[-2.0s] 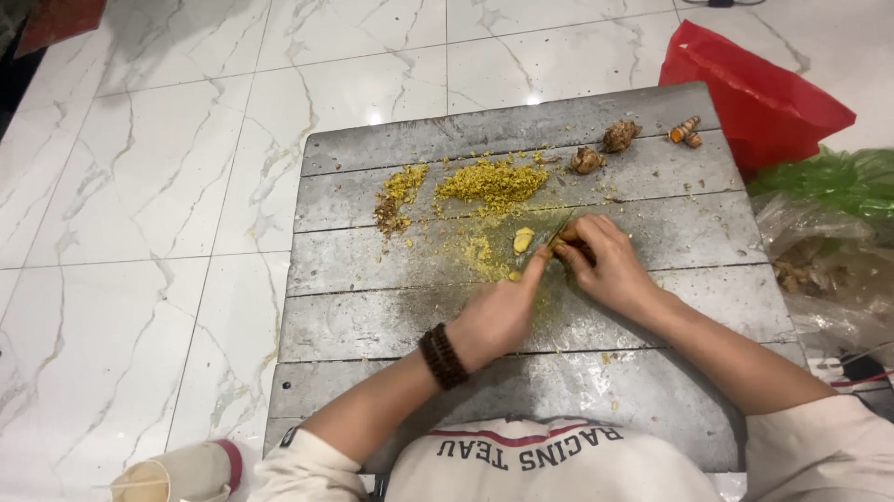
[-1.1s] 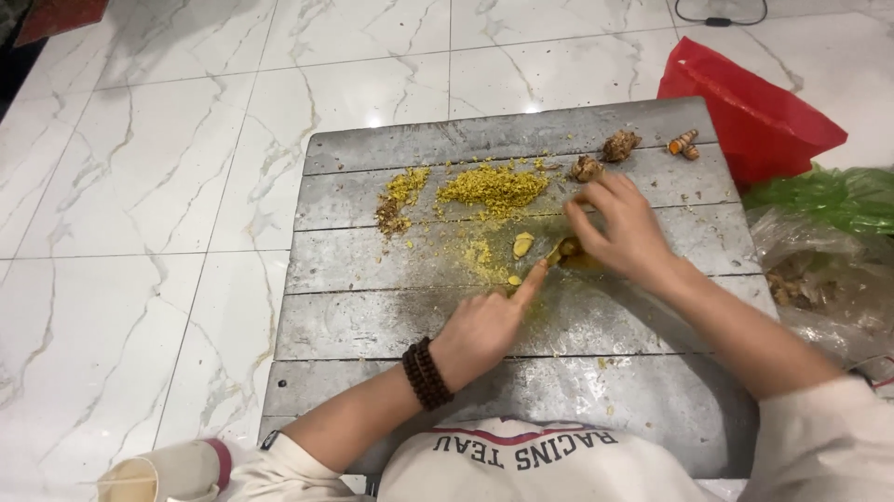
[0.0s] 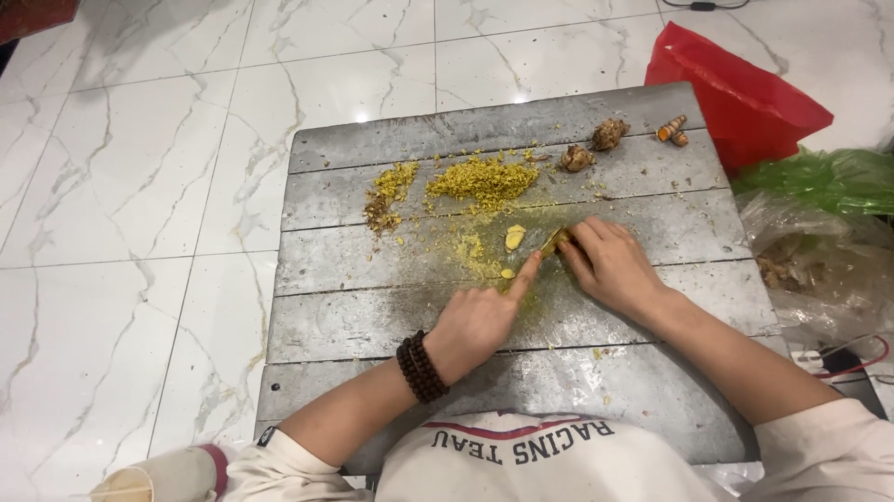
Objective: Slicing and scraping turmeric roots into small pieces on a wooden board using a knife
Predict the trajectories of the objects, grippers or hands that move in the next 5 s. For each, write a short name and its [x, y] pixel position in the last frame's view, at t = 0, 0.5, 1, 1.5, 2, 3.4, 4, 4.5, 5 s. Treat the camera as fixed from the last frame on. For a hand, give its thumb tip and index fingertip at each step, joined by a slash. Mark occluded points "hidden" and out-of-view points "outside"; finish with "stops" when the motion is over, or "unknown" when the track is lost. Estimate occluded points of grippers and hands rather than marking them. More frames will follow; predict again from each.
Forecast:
small knife with yellow handle: [539, 251] [540, 248] [551, 235] [541, 247] [545, 236] [548, 234] [535, 228] [527, 250] [523, 254]
left hand: [499, 298]/[533, 256] [495, 295]/[536, 254] [505, 286]/[545, 238] [514, 284]/[538, 248] [510, 277]/[540, 240] [504, 273]/[543, 236] [495, 274]/[529, 231] [485, 304]/[520, 258] [485, 305]/[516, 259]
right hand: [565, 247]/[573, 244] [563, 245]/[573, 241] [561, 243]/[573, 240] [513, 168]/[521, 168] [521, 170]/[531, 168] [527, 163]/[536, 172] [554, 240]/[567, 222] [557, 239]/[568, 228] [561, 242]/[569, 231]

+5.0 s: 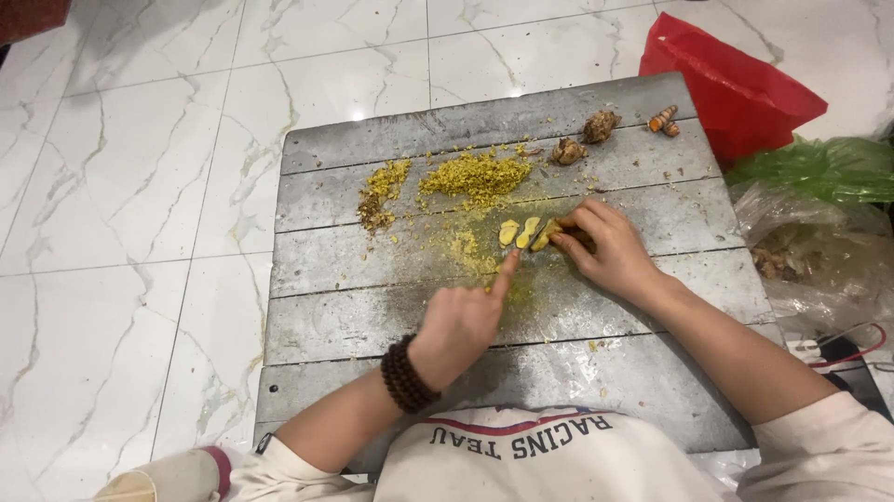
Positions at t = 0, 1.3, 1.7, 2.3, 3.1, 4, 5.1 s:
small knife with yellow handle: [518, 250] [466, 260] [460, 259] [494, 234] [536, 258] [535, 234] [531, 230]
oval yellow turmeric slice: [508, 231] [508, 231] [508, 231] [494, 220] stops
left hand: [480, 301]/[511, 255] [433, 289]/[448, 269] [431, 282]/[443, 267] [474, 260]/[482, 236] [507, 309]/[536, 264] [501, 297]/[534, 237] [500, 288]/[523, 230]

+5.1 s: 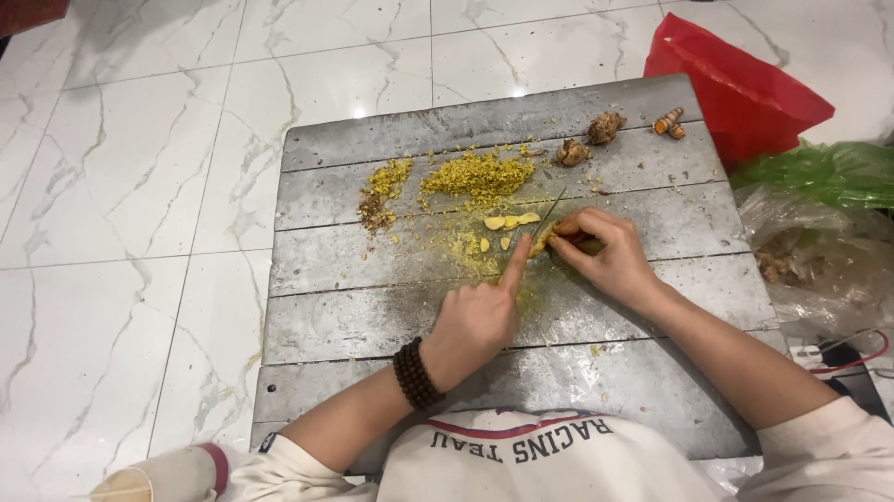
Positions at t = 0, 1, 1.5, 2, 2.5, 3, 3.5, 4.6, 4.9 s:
small knife with yellow handle: [531, 233] [531, 254] [539, 234] [537, 239] [527, 252] [518, 270] [523, 260] [525, 274] [530, 268]
left hand: [499, 290]/[523, 232] [492, 310]/[524, 258] [498, 290]/[533, 235] [495, 297]/[532, 243] [491, 303]/[524, 253] [480, 321]/[512, 273] [482, 312]/[525, 270] [489, 327]/[515, 274] [502, 313]/[524, 274]

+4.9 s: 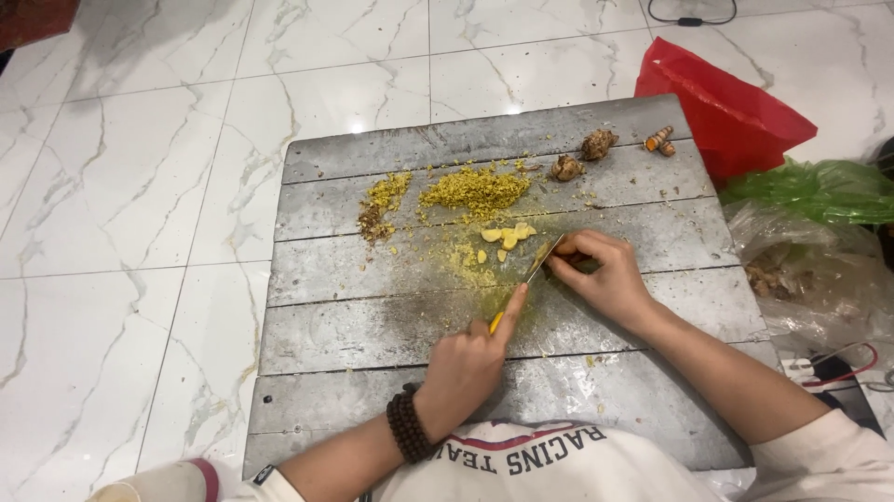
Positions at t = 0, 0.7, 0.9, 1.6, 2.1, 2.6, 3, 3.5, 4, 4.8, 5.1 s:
small knife with yellow handle: [527, 280] [545, 252] [535, 274] [539, 256] [527, 279] [524, 276] [520, 290] [526, 272] [510, 271] [527, 260] [526, 272]
left hand: [499, 324]/[521, 285] [515, 310]/[544, 255] [506, 331]/[535, 280] [506, 314]/[536, 259] [493, 334]/[526, 283] [494, 324]/[529, 284] [484, 349]/[518, 295] [486, 307]/[528, 275] [484, 325]/[508, 275] [486, 311]/[518, 265] [487, 321]/[523, 278]

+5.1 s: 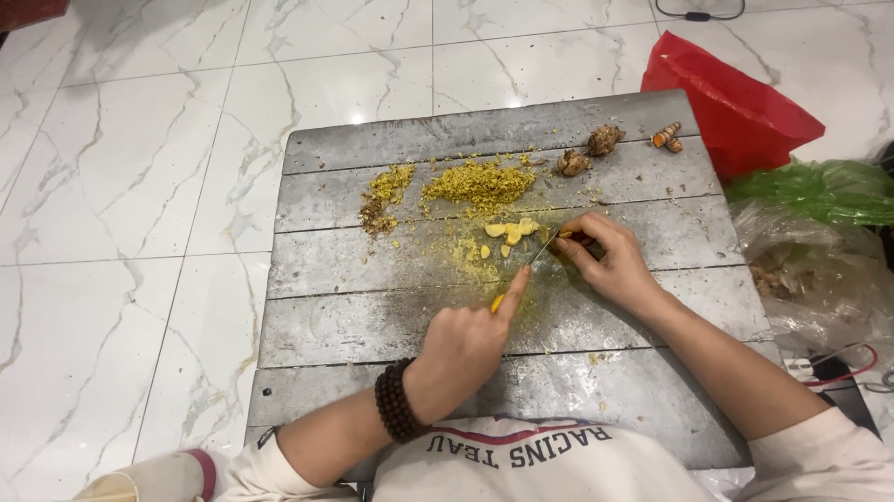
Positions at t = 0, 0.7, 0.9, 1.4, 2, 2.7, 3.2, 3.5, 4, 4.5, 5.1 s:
peeled turmeric root piece: [559, 236] [556, 238] [559, 237] [565, 241] [561, 242] [558, 233] [552, 256] [553, 247] stops
left hand: [489, 313]/[525, 271] [491, 310]/[525, 260] [489, 311]/[522, 262] [495, 310]/[521, 266] [497, 309]/[524, 264] [473, 302]/[505, 258] [469, 312]/[503, 269] [481, 313]/[513, 270] [489, 312]/[520, 263] [500, 314]/[528, 269] [527, 323]/[534, 276]
right hand: [558, 244]/[561, 237] [562, 242]/[563, 232] [567, 238]/[566, 219] [572, 235]/[571, 222] [560, 251]/[565, 222] [567, 243]/[564, 224] [559, 259]/[549, 249] [557, 252]/[561, 237] [559, 250]/[558, 246] [564, 256]/[561, 247] [565, 254]/[563, 251]

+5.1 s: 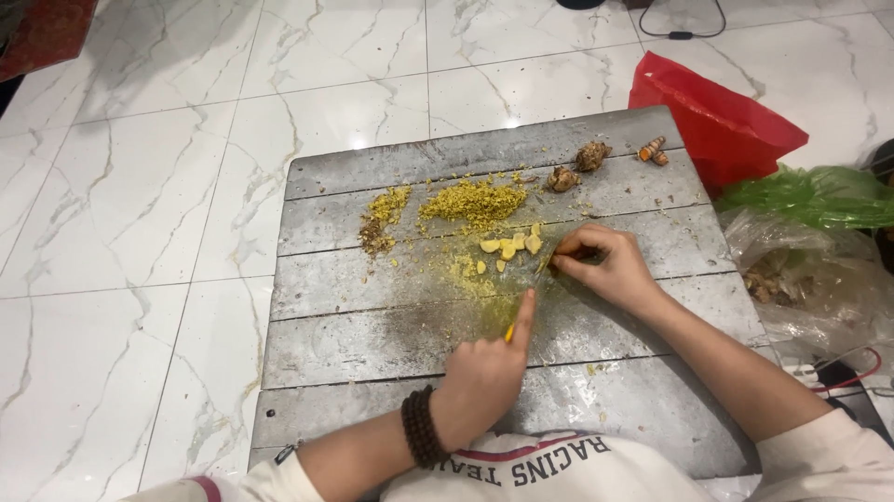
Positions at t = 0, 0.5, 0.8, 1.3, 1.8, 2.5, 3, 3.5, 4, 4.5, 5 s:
small knife with yellow handle: [532, 287] [538, 259] [531, 275] [536, 269] [542, 264] [541, 256] [533, 273] [531, 290] [532, 271] [525, 275] [529, 262]
left hand: [524, 334]/[528, 287] [513, 318]/[535, 260] [500, 333]/[531, 273] [507, 329]/[533, 268] [509, 327]/[538, 265] [514, 313]/[537, 262] [495, 331]/[530, 280] [498, 343]/[531, 294] [498, 327]/[530, 282] [494, 331]/[520, 275] [494, 315]/[520, 270]
right hand: [560, 265]/[558, 262] [554, 266]/[557, 259] [560, 265]/[562, 259] [558, 264]/[562, 259] [558, 265]/[560, 258] [559, 262]/[560, 254] [557, 265]/[558, 255] [557, 264]/[559, 255] [557, 262]/[560, 255] [559, 252]/[557, 247] [557, 252]/[559, 242]

